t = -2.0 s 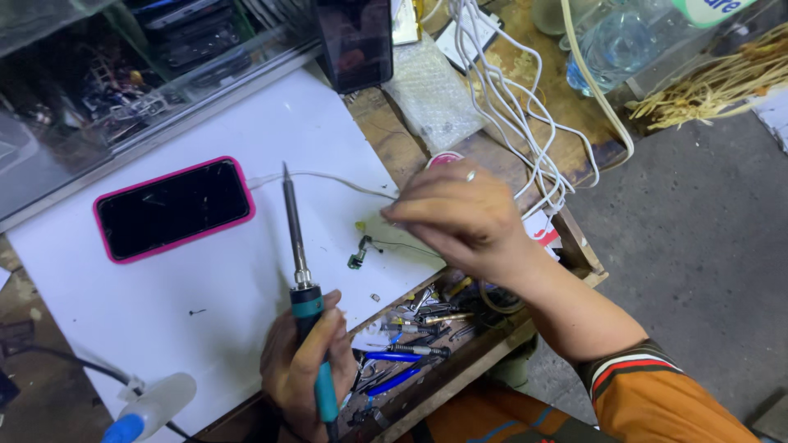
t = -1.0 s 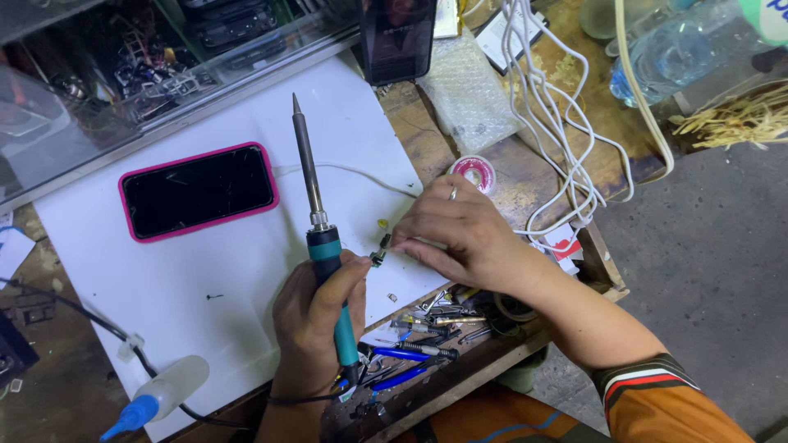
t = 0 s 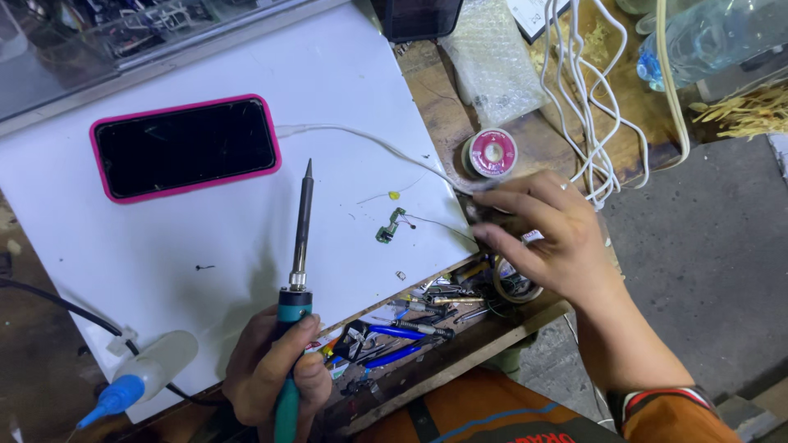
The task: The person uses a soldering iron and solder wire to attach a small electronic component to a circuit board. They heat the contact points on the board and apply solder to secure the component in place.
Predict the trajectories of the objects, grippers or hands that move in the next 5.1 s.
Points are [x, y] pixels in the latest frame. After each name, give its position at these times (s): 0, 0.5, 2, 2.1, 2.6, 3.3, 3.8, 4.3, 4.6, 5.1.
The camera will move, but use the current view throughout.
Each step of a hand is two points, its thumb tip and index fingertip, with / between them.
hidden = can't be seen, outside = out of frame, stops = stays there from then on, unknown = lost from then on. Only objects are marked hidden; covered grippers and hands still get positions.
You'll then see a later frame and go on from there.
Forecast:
teal-handled soldering iron: [294, 303] [300, 304] [306, 314] [304, 313] [304, 309] [335, 322] [342, 320] [340, 320] [341, 320] [333, 311]
small green circuit board with thin wire: [390, 225] [389, 229] [397, 239] [410, 243] [438, 254] hidden hidden hidden hidden hidden
left hand: [316, 344]/[308, 314] [320, 346]/[311, 316] [319, 352]/[316, 323] [321, 354]/[315, 326] [320, 349]/[313, 320] [345, 350]/[329, 335] [355, 346]/[329, 335] [349, 344]/[326, 333] [349, 346]/[327, 335] [345, 339]/[318, 326]
right hand: [478, 233]/[483, 197] [457, 250]/[463, 234] [518, 250]/[528, 241] [529, 252]/[537, 242] [449, 223]/[448, 217] [415, 208]/[421, 201] [419, 201]/[425, 196] [422, 208]/[424, 199] [416, 215]/[420, 204] [414, 215]/[416, 204]

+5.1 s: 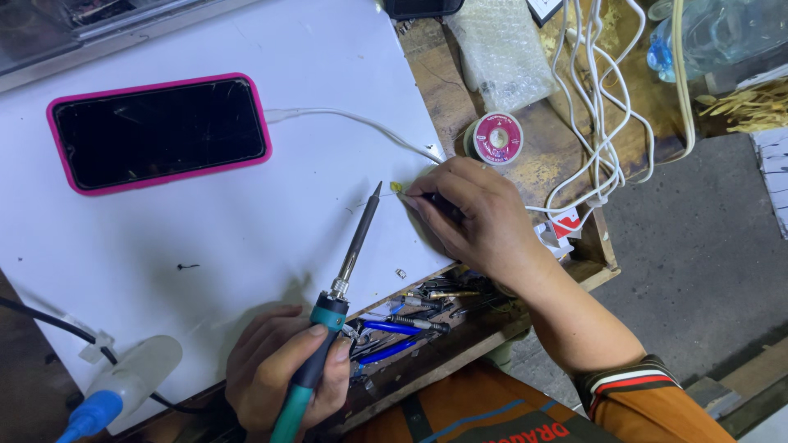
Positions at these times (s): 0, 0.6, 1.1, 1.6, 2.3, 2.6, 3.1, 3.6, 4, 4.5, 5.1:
teal-handled soldering iron: [330, 310] [337, 296] [335, 299] [334, 302] [330, 302] [331, 303] [321, 304] [310, 329] [327, 348] [335, 340] [337, 340]
left hand: [343, 339]/[315, 329] [346, 325]/[322, 310] [346, 327]/[319, 312] [343, 330]/[319, 316] [340, 333]/[313, 316] [341, 329]/[315, 316] [329, 334]/[297, 317] [317, 360]/[286, 348] [337, 375]/[305, 364] [348, 359]/[317, 355] [351, 360]/[323, 357]
right hand: [416, 203]/[419, 191] [416, 201]/[419, 187] [417, 202]/[420, 190] [418, 205]/[418, 192] [421, 206]/[421, 193] [421, 206]/[420, 193] [428, 196]/[430, 191] [428, 208]/[435, 206] [428, 202]/[435, 200] [429, 202]/[436, 201] [418, 212]/[421, 203]

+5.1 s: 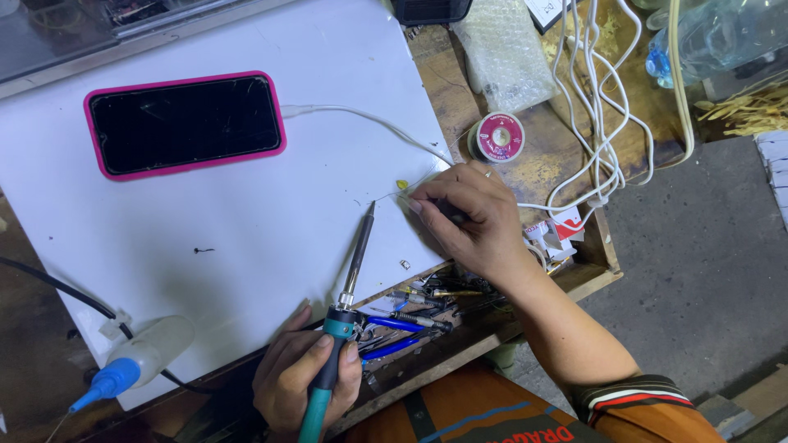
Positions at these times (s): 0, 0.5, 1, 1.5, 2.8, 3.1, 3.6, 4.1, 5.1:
teal-handled soldering iron: [340, 324] [336, 328] [334, 324] [333, 327] [330, 330] [329, 329] [325, 330] stops
small green circuit board with thin wire: hidden hidden hidden [425, 184] [437, 187] [441, 192] [444, 201] [437, 188] [438, 184]
left hand: [353, 344]/[326, 338] [347, 348]/[319, 340] [344, 342]/[317, 337] [343, 345]/[316, 341] [339, 346]/[312, 342] [337, 348]/[310, 341] [332, 351]/[305, 343] stops
right hand: [418, 205]/[421, 196] [428, 204]/[429, 197] [447, 208]/[448, 201] [433, 215]/[435, 201] [421, 228]/[424, 219] [421, 231]/[423, 219] [421, 233]/[419, 218] [414, 224]/[419, 213] [424, 218]/[424, 211]

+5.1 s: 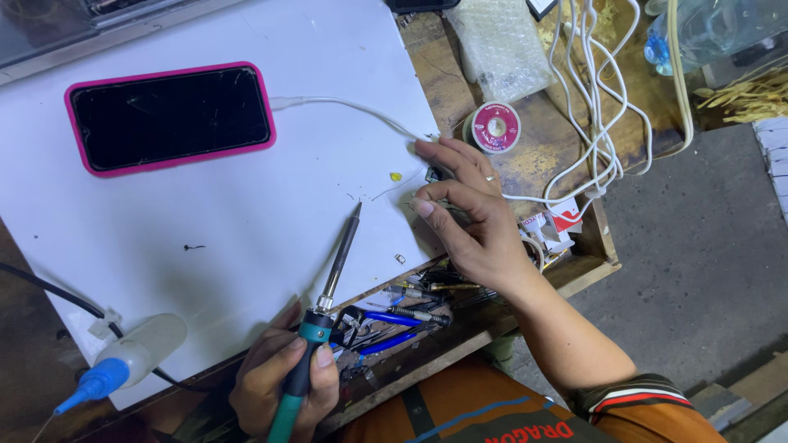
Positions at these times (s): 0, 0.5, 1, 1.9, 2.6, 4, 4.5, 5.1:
teal-handled soldering iron: [315, 326] [314, 325] [312, 321] [309, 320] [311, 321] [339, 310] stops
left hand: [321, 346]/[295, 338] [321, 345]/[292, 338] [317, 344]/[289, 337] [309, 342]/[280, 336] [311, 344]/[284, 336] [342, 330]/[315, 323] stops
right hand: [419, 211]/[419, 204] [425, 214]/[429, 203] [429, 205]/[430, 199] [427, 198]/[435, 194] [414, 208]/[416, 195] stops

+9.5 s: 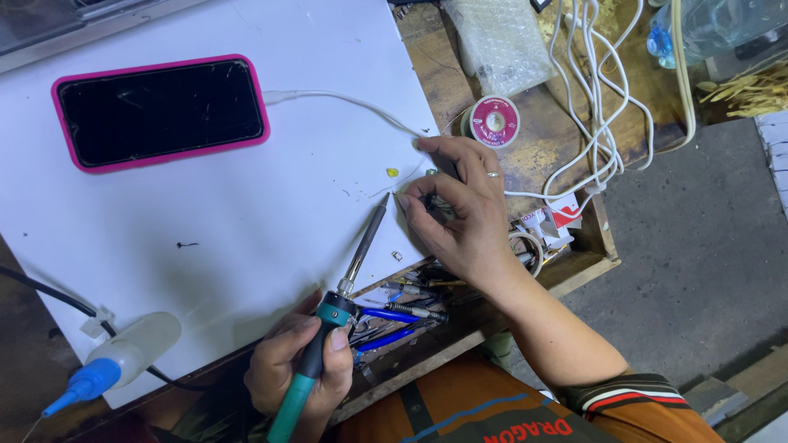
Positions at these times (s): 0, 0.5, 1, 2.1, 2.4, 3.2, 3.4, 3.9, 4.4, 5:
teal-handled soldering iron: [335, 309] [333, 307] [334, 307] [333, 306] [334, 306] [330, 305] [326, 304] [317, 305] [319, 310] [319, 311]
small green circuit board with thin wire: [431, 175] [432, 174] [430, 175] [429, 174] [430, 174] [429, 175] [431, 173] [435, 178] [436, 192] [434, 195]
left hand: [337, 329]/[309, 323] [335, 328]/[306, 322] [336, 325]/[307, 321] [335, 325]/[306, 319] [334, 325]/[304, 321] [334, 322]/[304, 317] [328, 322]/[298, 317] [321, 330]/[291, 321] stops
right hand: [410, 205]/[417, 198] [408, 205]/[416, 197] [408, 205]/[415, 197] [408, 204]/[415, 196] [408, 204]/[415, 196] [407, 204]/[414, 195] [407, 201]/[416, 193] [428, 197]/[433, 189] [461, 205]/[461, 199] [460, 196]/[458, 188]

